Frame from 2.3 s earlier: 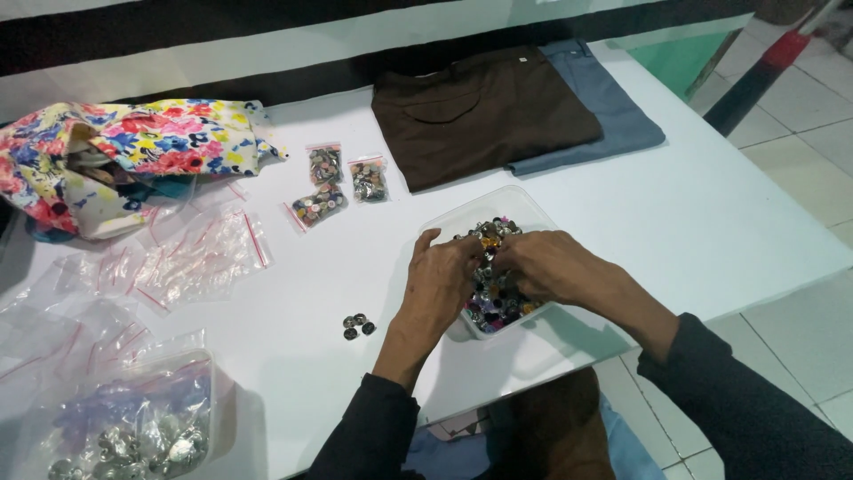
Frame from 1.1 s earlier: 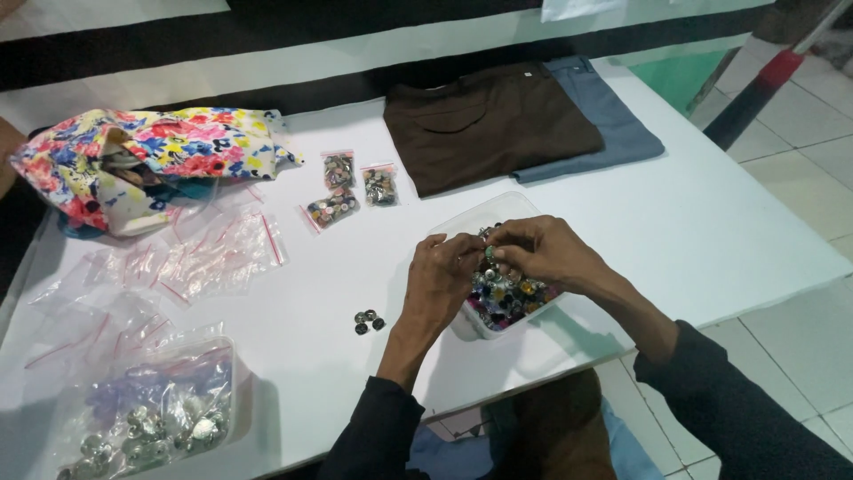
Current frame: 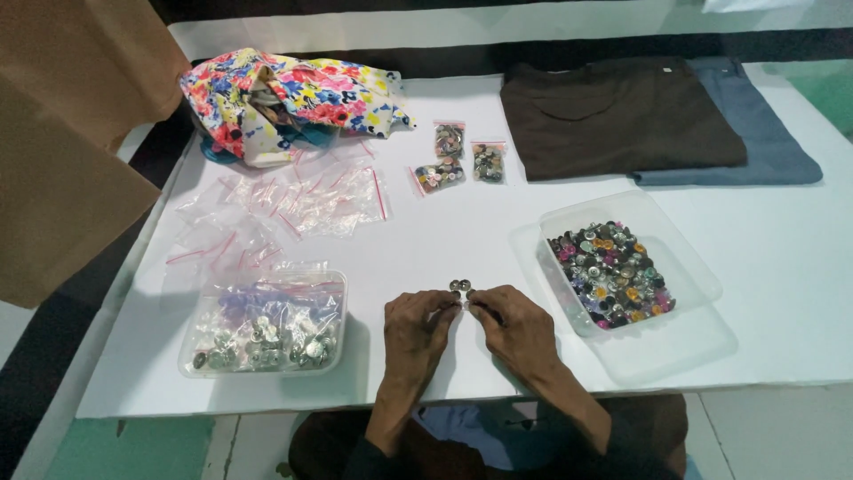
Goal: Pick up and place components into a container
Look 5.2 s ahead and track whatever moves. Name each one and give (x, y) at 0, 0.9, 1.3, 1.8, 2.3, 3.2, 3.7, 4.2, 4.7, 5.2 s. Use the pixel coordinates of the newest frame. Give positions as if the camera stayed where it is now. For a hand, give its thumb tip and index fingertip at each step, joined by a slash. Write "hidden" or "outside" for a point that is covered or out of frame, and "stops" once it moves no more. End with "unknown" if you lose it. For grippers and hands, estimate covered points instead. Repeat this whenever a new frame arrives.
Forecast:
left hand: (457, 308)/(456, 300) (577, 260)/(586, 253) (562, 247)/(574, 245) (569, 242)/(579, 233) (572, 235)/(584, 225) (566, 234)/(576, 225) (573, 230)/(585, 216) (458, 315)/(462, 307) (455, 315)/(451, 298) (453, 318)/(447, 303)
right hand: (474, 307)/(474, 297) (616, 249)/(601, 238) (606, 245)/(590, 238) (608, 237)/(601, 232) (599, 228)/(585, 231) (603, 236)/(589, 232) (603, 231)/(597, 211) (490, 309)/(480, 298) (479, 309)/(481, 293) (473, 307)/(476, 292)

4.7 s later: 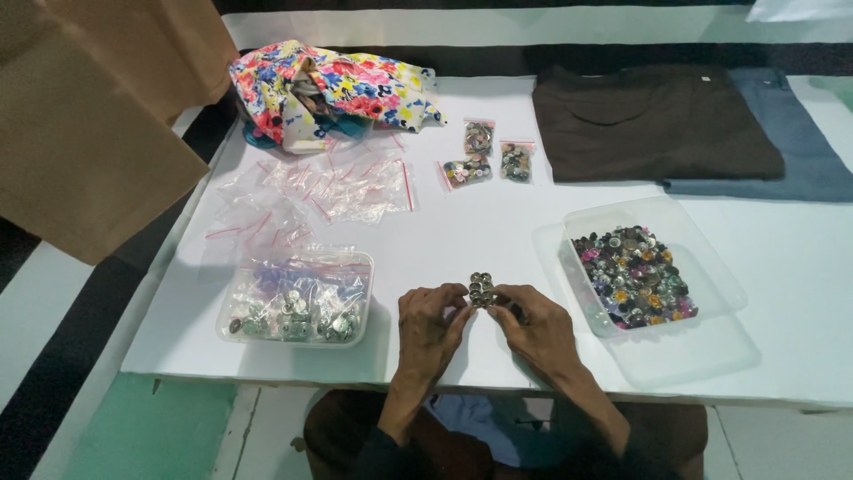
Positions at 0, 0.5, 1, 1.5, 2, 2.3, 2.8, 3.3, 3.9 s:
small clear zip bag with red seal: hidden hidden hidden hidden hidden (378, 191) (387, 189) (432, 182) (495, 195)
left hand: (470, 310)/(467, 294) (468, 313)/(463, 298) (438, 285)/(438, 275) (414, 241)/(398, 208) (398, 228)/(383, 213) (402, 233)/(386, 213) (407, 233)/(388, 210) (430, 212)/(395, 198) (479, 212)/(486, 206)
right hand: (494, 306)/(497, 291) (488, 304)/(492, 289) (478, 294)/(479, 278) (392, 195)/(382, 179) (394, 198)/(386, 196) (390, 201)/(383, 194) (413, 185)/(406, 175) (448, 171)/(436, 165) (528, 182)/(511, 178)

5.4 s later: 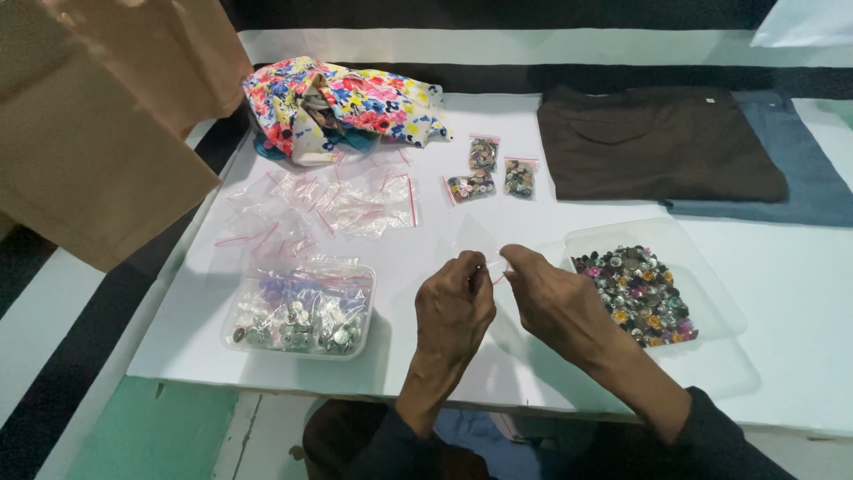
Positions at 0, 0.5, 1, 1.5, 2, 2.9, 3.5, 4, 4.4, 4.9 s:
small clear zip bag with red seal: (488, 260) (488, 265) (501, 286) (506, 298) (465, 271) (461, 279) stops
small bunch of dark metal buttons: (486, 312) (486, 312) (486, 312) (486, 312) (486, 312) (486, 312) (486, 312) (481, 299) (478, 298) (470, 297)
left hand: (476, 274)/(483, 272) (477, 279)/(482, 278) (487, 285)/(493, 262) (489, 304)/(503, 297) (453, 280)/(461, 282) (447, 280)/(456, 274) (455, 282)/(461, 273) (442, 278)/(448, 275) (445, 280)/(448, 278) (447, 282)/(452, 280)
right hand: (516, 273)/(497, 255) (529, 303)/(492, 293) (529, 303)/(506, 299) (521, 301)/(502, 290) (506, 294)/(487, 273) (503, 278)/(491, 267) (478, 273)/(468, 259) (490, 310)/(485, 293) (490, 305)/(485, 297) (492, 273)/(491, 257)

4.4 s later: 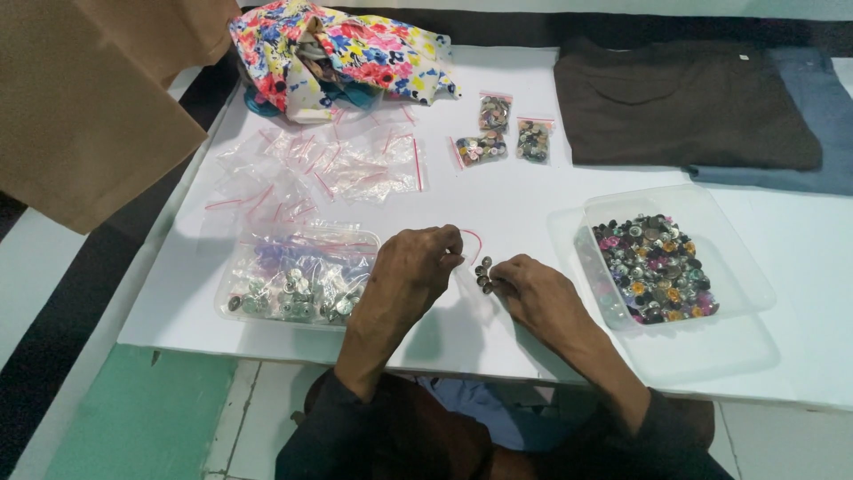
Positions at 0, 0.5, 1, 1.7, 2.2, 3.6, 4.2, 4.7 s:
small clear zip bag with red seal: (468, 256) (468, 258) (463, 256) (458, 254) (459, 256) (461, 257) (471, 254) (454, 280)
small bunch of dark metal buttons: (485, 276) (480, 277) (480, 277) (480, 282) (475, 286) (467, 244) (466, 269) (464, 291)
left hand: (453, 258)/(456, 257) (455, 261)/(460, 259) (452, 261)/(456, 257) (446, 258)/(451, 261) (454, 260)/(458, 259) (456, 261)/(458, 259) (475, 261)/(476, 239) (473, 249)/(464, 251)
right hand: (499, 284)/(493, 275) (506, 253)/(504, 235) (493, 236)/(483, 219) (495, 272)/(482, 267) (477, 252)/(463, 243) (474, 250)/(460, 231) (488, 259)/(482, 218) (488, 254)/(478, 240)

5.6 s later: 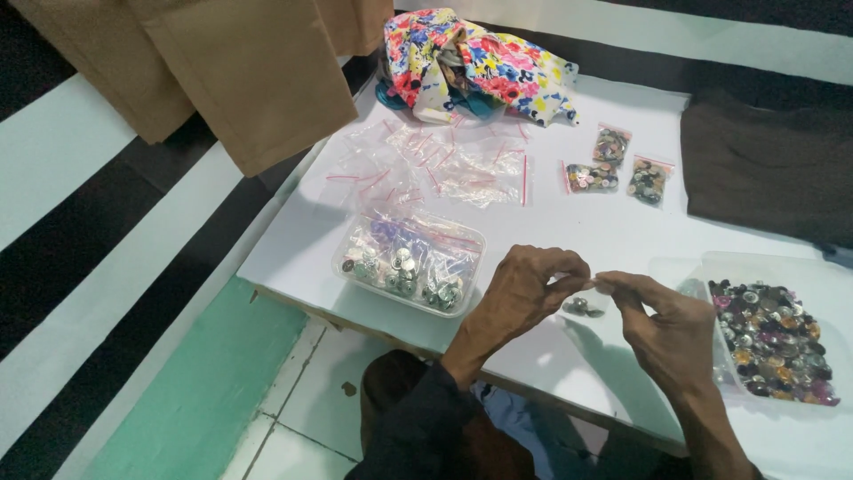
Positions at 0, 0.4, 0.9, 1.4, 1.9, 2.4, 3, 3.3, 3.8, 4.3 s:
small clear zip bag with red seal: (584, 297) (565, 261) (364, 242) (365, 258) (368, 260) stops
small bunch of dark metal buttons: (581, 308) (567, 287) (346, 269) hidden hidden hidden (368, 274) stops
left hand: (591, 283)/(583, 279) (565, 290)/(548, 242) (367, 260)/(336, 231) (370, 270)/(361, 265) (363, 279)/(361, 270) (372, 283)/(368, 268) (602, 346)/(603, 333) (770, 329)/(795, 318) (751, 306)/(784, 279) (717, 310)/(747, 294)
right hand: (613, 292)/(607, 276) (600, 234)/(604, 229) (408, 224)/(409, 218) (396, 232)/(396, 211) (399, 256)/(374, 230) (399, 247)/(380, 224) (579, 231)/(580, 218) (804, 288)/(782, 282) (806, 327)/(798, 318) (778, 335)/(775, 322)

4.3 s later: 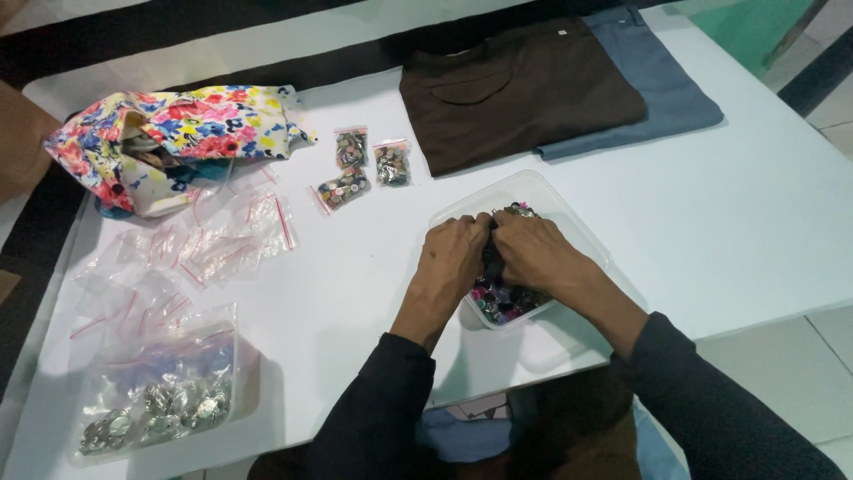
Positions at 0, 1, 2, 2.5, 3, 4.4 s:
left hand: (467, 255)/(479, 230) (436, 232)/(459, 212) (462, 214)/(480, 199) (466, 218)/(475, 195) (486, 230)/(491, 215) (473, 225)/(477, 214)
right hand: (507, 254)/(505, 242) (483, 267)/(471, 261) (506, 259)/(500, 248) (491, 250)/(490, 257) (503, 228)/(490, 226) (520, 241)/(510, 237)

